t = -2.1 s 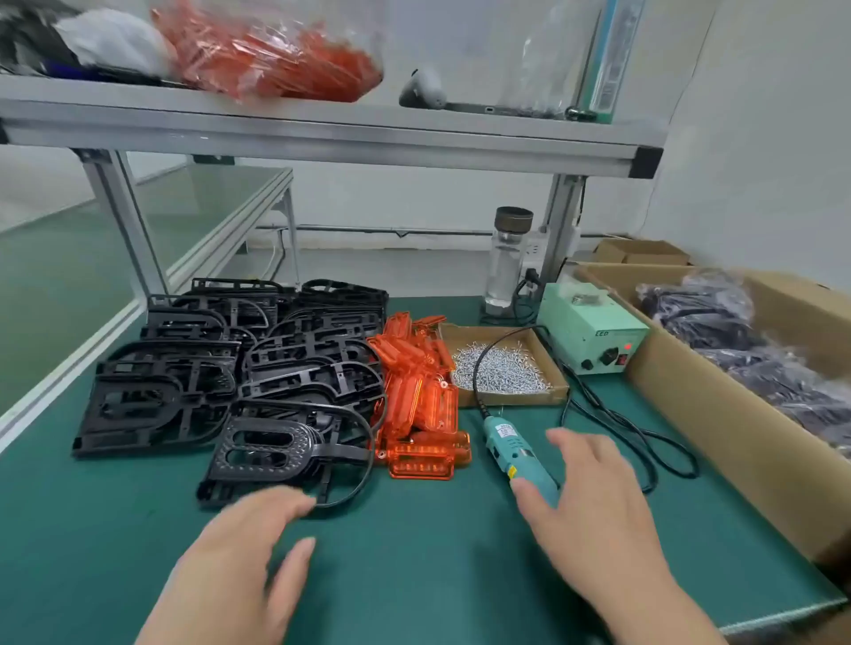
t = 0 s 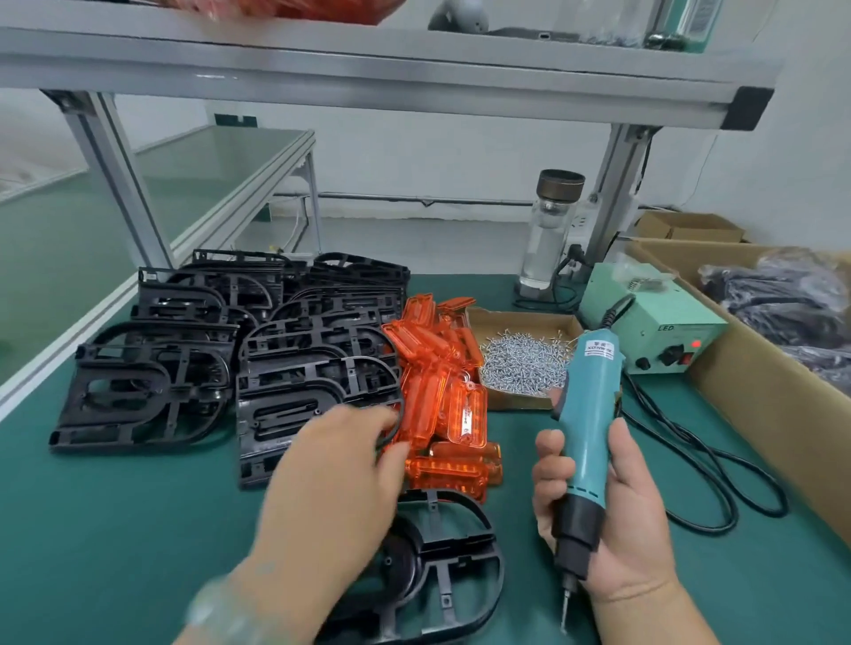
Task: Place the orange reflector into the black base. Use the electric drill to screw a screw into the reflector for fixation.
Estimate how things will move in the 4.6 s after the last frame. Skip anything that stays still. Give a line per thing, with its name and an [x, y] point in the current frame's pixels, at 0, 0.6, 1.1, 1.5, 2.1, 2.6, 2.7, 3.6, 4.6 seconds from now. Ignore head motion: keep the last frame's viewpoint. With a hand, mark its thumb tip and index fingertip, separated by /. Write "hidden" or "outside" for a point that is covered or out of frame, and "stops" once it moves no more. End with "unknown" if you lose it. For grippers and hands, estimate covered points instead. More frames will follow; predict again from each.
orange reflector: hidden [433, 351] [416, 416] [407, 430] [343, 565] [360, 564] [362, 565] [408, 555] [408, 555]
teal electric drill: [586, 446] [592, 441] [598, 447] [602, 447] [598, 452] [601, 452] [602, 448] [624, 402] [628, 408]
left hand: [411, 432]/[405, 402] [415, 342]/[421, 325] [411, 415]/[417, 351] [399, 425]/[422, 370] [350, 523]/[346, 538] [364, 507]/[372, 509] [371, 522]/[376, 515] [522, 348]/[530, 349] [538, 330]/[545, 322]
right hand: [612, 412]/[559, 396] [632, 433]/[557, 392] [606, 424]/[543, 395] [607, 434]/[548, 406] [623, 445]/[553, 409] [614, 428]/[554, 408] [611, 428]/[560, 411] [654, 398]/[565, 371] [651, 401]/[571, 377]

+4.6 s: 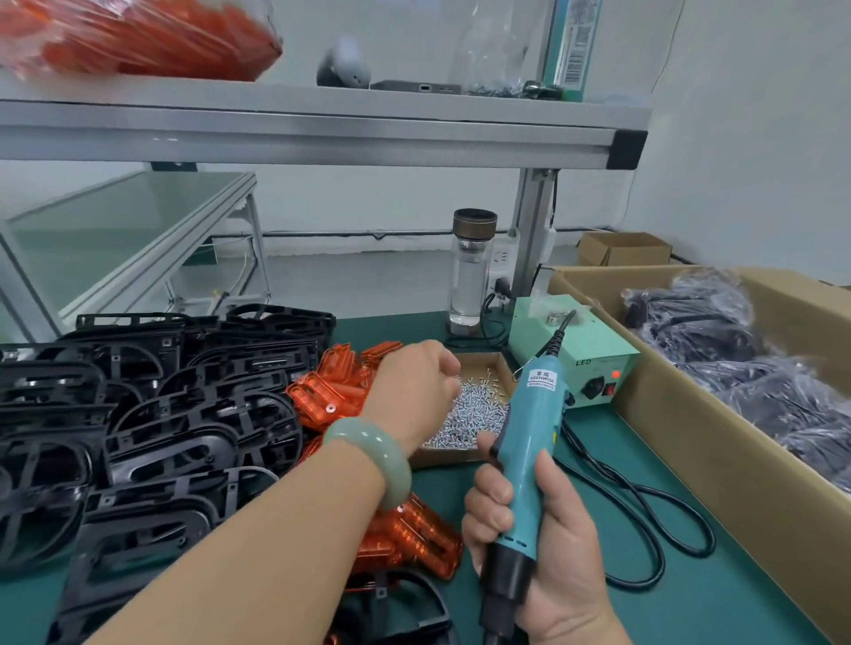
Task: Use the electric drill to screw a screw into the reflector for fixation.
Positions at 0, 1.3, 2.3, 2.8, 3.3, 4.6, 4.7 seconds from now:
teal electric drill: [527, 472] [502, 470] hidden hidden [522, 471] [497, 453] [500, 455]
small silver screw: hidden hidden [321, 558] [348, 563] [355, 582] outside outside
left hand: [451, 379]/[458, 370] [314, 563]/[320, 544] [309, 563]/[334, 573] [342, 572]/[349, 555] outside/[309, 642] outside/[376, 644] outside
right hand: [540, 468]/[475, 437] [492, 422]/[479, 430] unknown

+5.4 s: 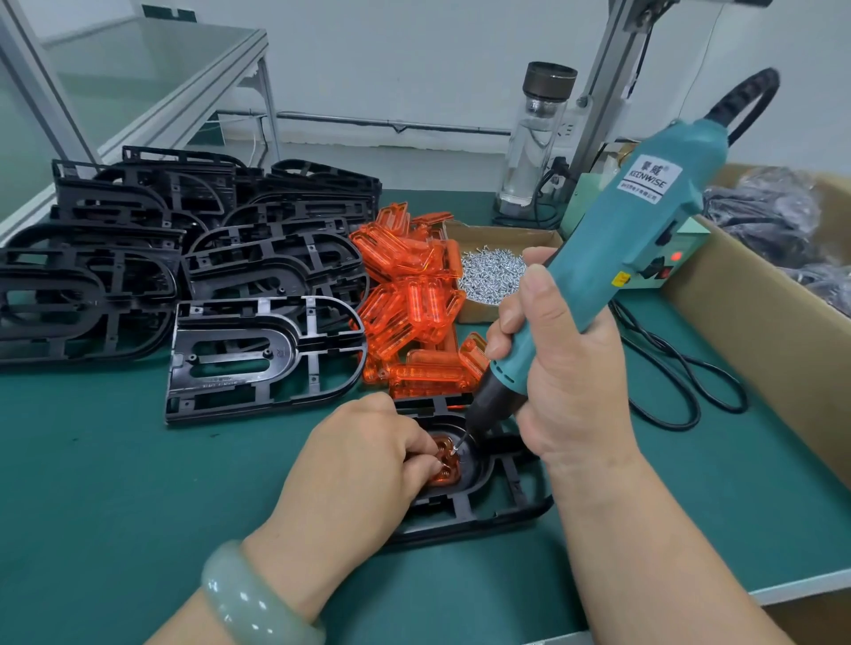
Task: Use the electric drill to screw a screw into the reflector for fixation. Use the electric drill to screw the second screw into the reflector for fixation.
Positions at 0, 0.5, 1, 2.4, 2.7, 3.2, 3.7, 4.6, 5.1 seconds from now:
teal electric drill: [592, 273] [569, 272] [569, 265] [565, 276] [565, 271] [635, 231] [608, 301] stops
left hand: [448, 446]/[451, 439] [447, 450]/[451, 439] [448, 448]/[451, 439] [455, 443]/[454, 430] [456, 437]/[455, 416] [456, 425]/[462, 405] [498, 256]/[510, 234] [505, 262]/[509, 270] [520, 241]/[520, 256]
right hand: [524, 269]/[521, 264] [492, 290]/[465, 274] [488, 291]/[490, 265] [503, 281]/[489, 258] [503, 282]/[486, 257] [572, 208]/[560, 209] [602, 268]/[571, 262] [621, 260]/[566, 259] [618, 265]/[562, 261]

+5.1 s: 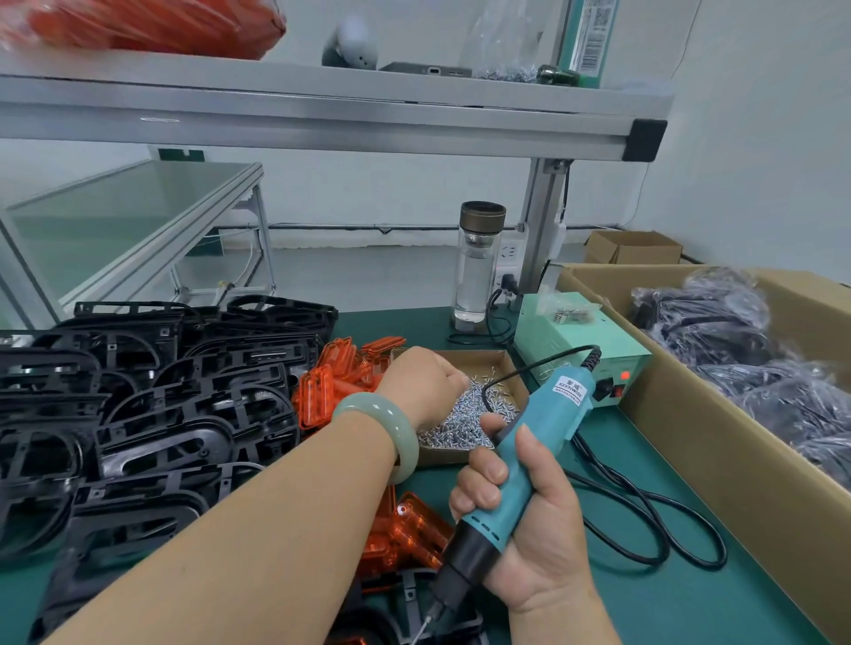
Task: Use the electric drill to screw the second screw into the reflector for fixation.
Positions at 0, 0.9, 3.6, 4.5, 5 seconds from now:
teal electric drill: [523, 468] [520, 473] hidden hidden [521, 517]
left hand: [458, 377]/[456, 396] [385, 418]/[390, 400] [283, 586]/[296, 611] [276, 598]/[281, 615] outside

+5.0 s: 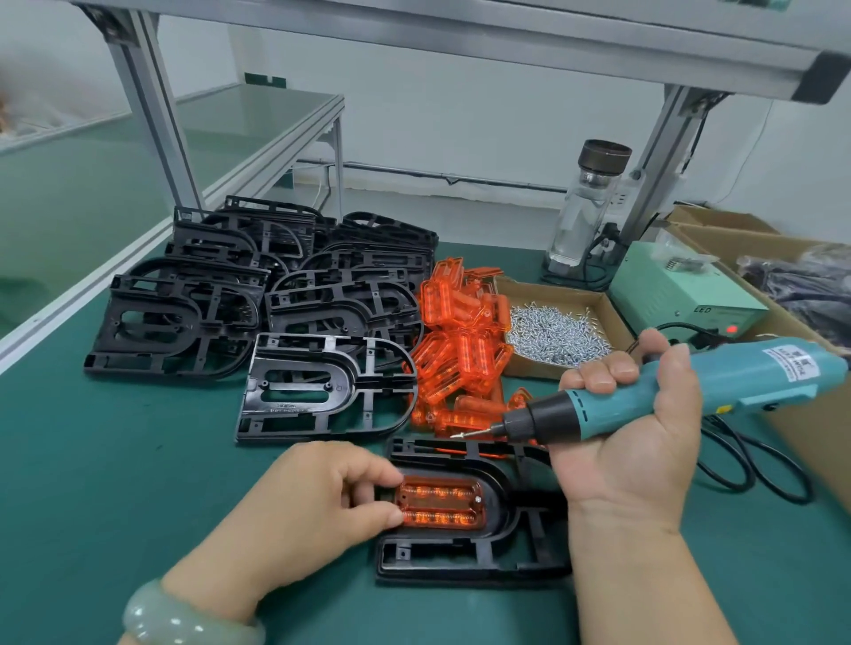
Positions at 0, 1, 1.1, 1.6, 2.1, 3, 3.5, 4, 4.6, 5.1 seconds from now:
teal electric drill: [665, 394] [601, 356] [600, 354] [577, 346] [564, 344] [494, 330] [520, 342] [514, 334] [630, 348] [664, 388]
small silver screw: [457, 436] [437, 492] [437, 493] [435, 493] [430, 503] stops
left hand: [405, 512]/[409, 487] [441, 527]/[438, 463] [440, 527]/[438, 462] [438, 526]/[436, 464] [438, 526]/[436, 459] [452, 532]/[440, 480] [454, 528]/[439, 469] [451, 528]/[445, 473] [450, 529]/[447, 473] [479, 545]/[455, 465]
right hand: [660, 344]/[646, 348] [544, 331]/[549, 334] [542, 332]/[545, 332] [511, 338]/[517, 325] [495, 341]/[500, 324] [423, 356]/[417, 320] [439, 376]/[457, 367] [438, 366]/[446, 334] [624, 326]/[581, 307] [710, 354]/[653, 338]

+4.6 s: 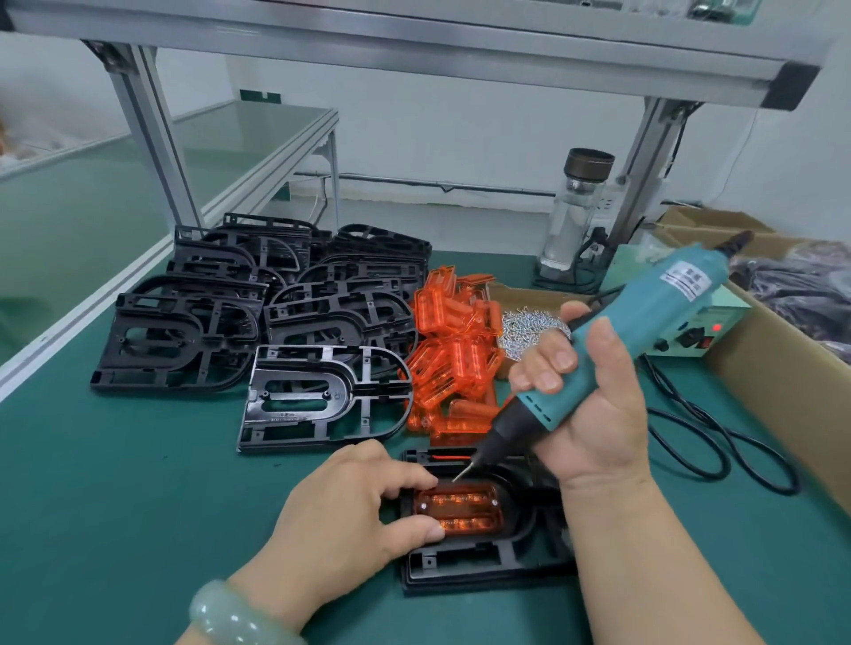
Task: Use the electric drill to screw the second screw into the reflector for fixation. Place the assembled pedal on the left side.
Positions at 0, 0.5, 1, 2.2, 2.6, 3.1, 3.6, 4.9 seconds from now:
black plastic pedal base: [492, 521] [492, 521] [516, 519] hidden hidden hidden hidden [130, 437]
orange reflector: [459, 509] [459, 509] [490, 521] hidden hidden hidden hidden hidden
teal electric drill: [605, 348] [643, 386] [649, 385] hidden hidden hidden hidden hidden
left hand: [447, 528]/[442, 474] [471, 541]/[450, 466] [539, 570]/[534, 435] unknown
right hand: [596, 328]/[561, 311] [682, 352]/[633, 339] [686, 350]/[633, 338] unknown

